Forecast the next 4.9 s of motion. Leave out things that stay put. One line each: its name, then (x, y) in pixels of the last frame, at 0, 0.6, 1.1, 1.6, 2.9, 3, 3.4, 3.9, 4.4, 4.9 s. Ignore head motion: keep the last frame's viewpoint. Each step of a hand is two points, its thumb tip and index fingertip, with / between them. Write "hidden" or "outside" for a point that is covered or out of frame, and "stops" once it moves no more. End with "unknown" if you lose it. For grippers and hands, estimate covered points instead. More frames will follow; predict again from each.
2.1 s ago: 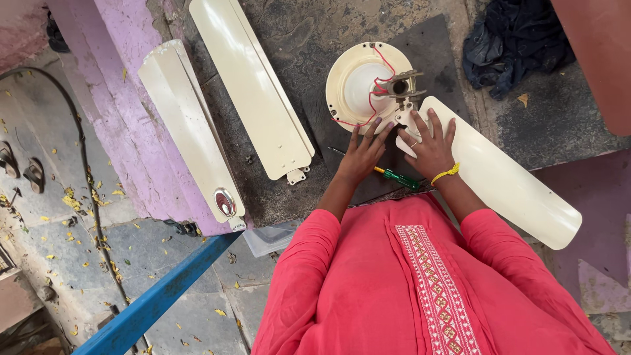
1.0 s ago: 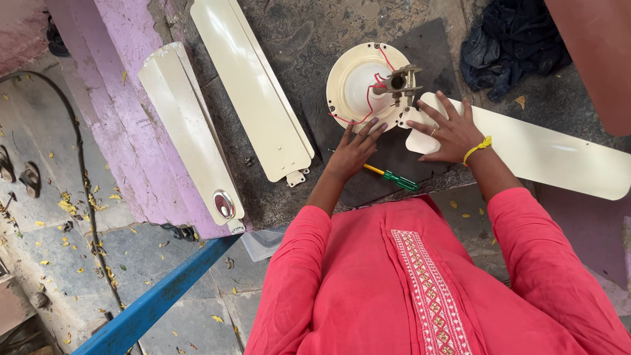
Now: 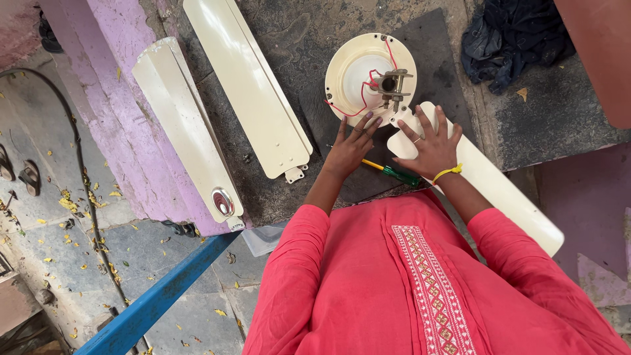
cream ceiling fan blade: (478, 180) (460, 186) (460, 189) (461, 191) (458, 177) (458, 176) (459, 174) (457, 173) (469, 197) (469, 197)
left hand: (370, 146)/(365, 143) (367, 146)/(364, 144) (377, 148)/(371, 146) (390, 145)/(396, 144) (389, 126)/(389, 124) (390, 126)/(390, 124) (391, 124)/(390, 123) (391, 121)/(390, 119) (378, 123)/(377, 118) (361, 175)/(363, 158)
right hand: (396, 162)/(398, 123) (388, 163)/(395, 124) (386, 161)/(399, 128) (396, 158)/(402, 147) (398, 128)/(403, 124) (399, 125)/(402, 123) (402, 122)/(401, 121) (399, 121)/(401, 120) (395, 165)/(400, 155) (393, 178)/(391, 172)

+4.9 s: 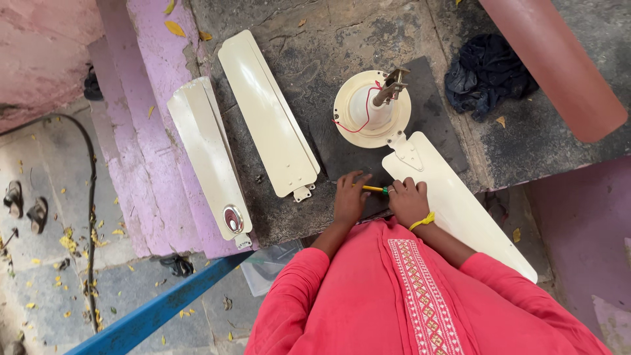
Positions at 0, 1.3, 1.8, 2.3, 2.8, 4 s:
cream ceiling fan blade: (455, 203) (455, 203) (469, 182) (461, 182) stops
round cream fan motor with downrod: (372, 108) (372, 108) (389, 111) (387, 108) stops
green and yellow screwdriver: (385, 190) (461, 158) (458, 107) (441, 110) (436, 110) (417, 109)
left hand: (365, 196)/(367, 179) (413, 166)/(416, 154) (411, 148)/(404, 141) (406, 144)/(404, 140) stops
right hand: (394, 196)/(392, 192) (465, 167)/(496, 144) (468, 129)/(482, 106) (454, 133)/(465, 114) (450, 134)/(463, 114) (418, 137)/(439, 119)

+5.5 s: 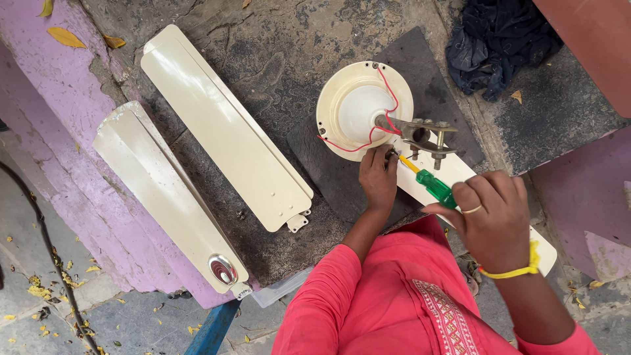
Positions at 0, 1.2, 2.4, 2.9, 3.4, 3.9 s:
right hand: (431, 206)/(453, 186) (436, 202)/(458, 183) (449, 206)/(454, 185) (439, 206)/(464, 186) stops

